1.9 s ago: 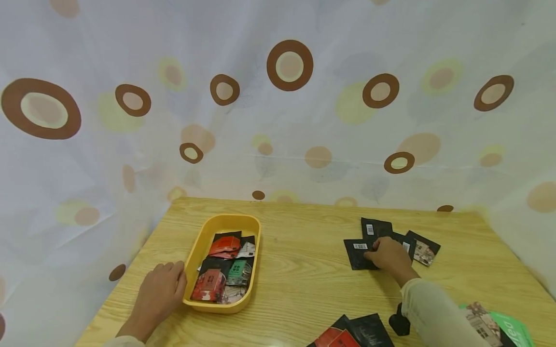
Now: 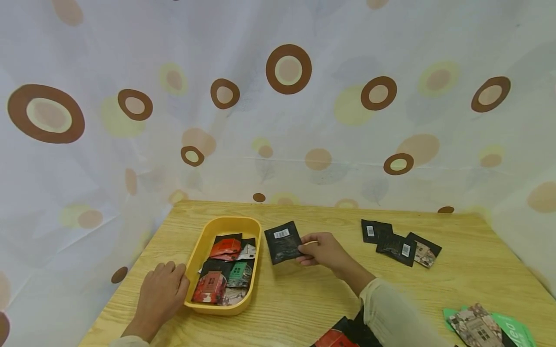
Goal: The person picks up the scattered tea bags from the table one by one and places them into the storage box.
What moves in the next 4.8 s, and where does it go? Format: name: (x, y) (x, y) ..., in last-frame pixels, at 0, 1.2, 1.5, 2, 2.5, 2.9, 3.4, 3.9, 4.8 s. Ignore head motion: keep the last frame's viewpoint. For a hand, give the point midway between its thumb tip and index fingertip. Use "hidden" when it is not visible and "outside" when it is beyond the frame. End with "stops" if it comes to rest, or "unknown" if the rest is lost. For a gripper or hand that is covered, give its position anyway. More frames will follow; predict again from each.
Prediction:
black tea bag with barcode: (283, 242) (234, 262) stops
red and black tea bag: (334, 339) (334, 339) (334, 339) (329, 339) (331, 341) (338, 334) (312, 314) (256, 270) (219, 285)
right hand: (306, 243) (284, 269) (303, 306) (324, 338) (330, 338) (331, 323) (319, 291) (278, 256) (261, 271)

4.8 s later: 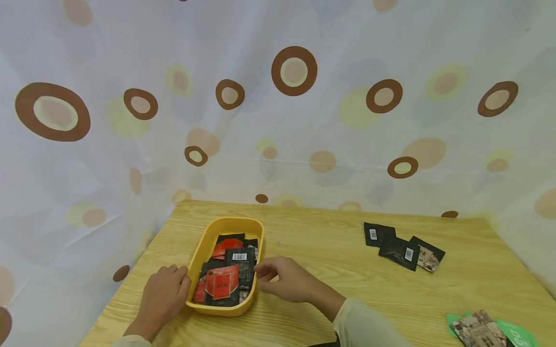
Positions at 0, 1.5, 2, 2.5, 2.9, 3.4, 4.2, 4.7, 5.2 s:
patterned tea bag with yellow label: hidden (316, 346) (277, 287) (236, 266) (232, 249) (230, 240) stops
black tea bag with barcode: (370, 332) (370, 332) (370, 332) (370, 332) (370, 332) (370, 332) (361, 335) (360, 334) (344, 320)
right hand: (264, 273) (320, 343) (292, 272) (260, 255) (260, 247) (317, 270) (361, 324) (359, 322) (345, 298)

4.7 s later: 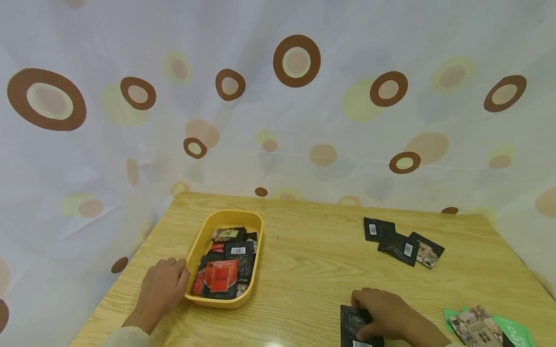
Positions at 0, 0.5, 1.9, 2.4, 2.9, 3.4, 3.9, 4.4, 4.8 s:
black tea bag with barcode: (360, 329) (344, 315) (236, 236) stops
patterned tea bag with beige label: hidden hidden hidden hidden hidden hidden hidden (355, 336) (289, 272)
right hand: (358, 316) (344, 293) (262, 234) (291, 269) outside (347, 345) unknown

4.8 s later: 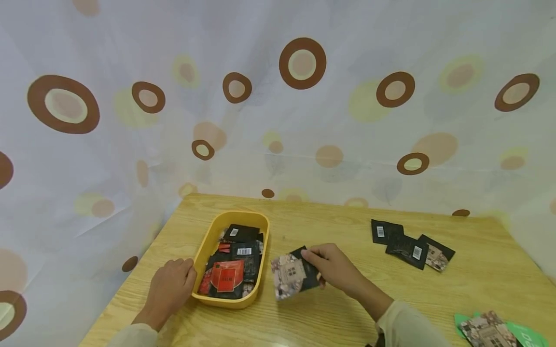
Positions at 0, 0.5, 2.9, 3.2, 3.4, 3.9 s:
patterned tea bag with beige label: (295, 273) (241, 251) (230, 253) stops
patterned tea bag with green label: hidden hidden hidden (321, 345) (300, 320) (254, 252)
right hand: (308, 260) (263, 245) unknown

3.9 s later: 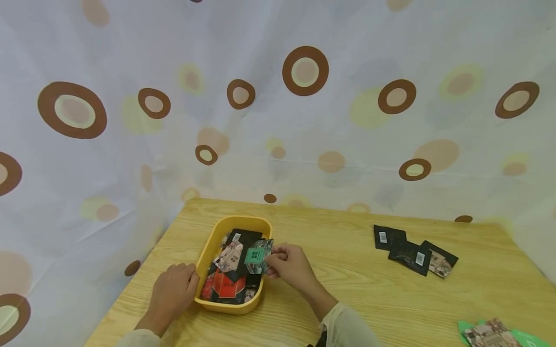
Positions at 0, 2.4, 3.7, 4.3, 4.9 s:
patterned tea bag with green label: (256, 256) (240, 252) stops
patterned tea bag with pinkish-beige label: (492, 335) hidden (222, 278) stops
green LeTea pouch: (523, 339) (523, 339) (523, 339) (523, 339) (509, 326)

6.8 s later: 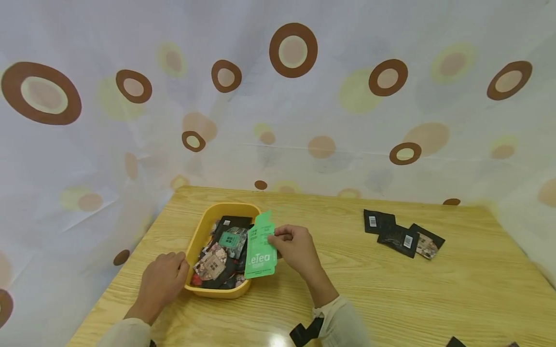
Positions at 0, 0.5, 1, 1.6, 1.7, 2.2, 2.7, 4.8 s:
green LeTea pouch: (261, 248) (238, 243) stops
black tea bag with barcode: (399, 239) (399, 239) (399, 239) (396, 241) (397, 241) (385, 237) (287, 215) (230, 225)
right hand: (277, 234) (259, 235) (299, 218) (402, 227) (400, 228) (389, 222) (305, 203) (420, 245)

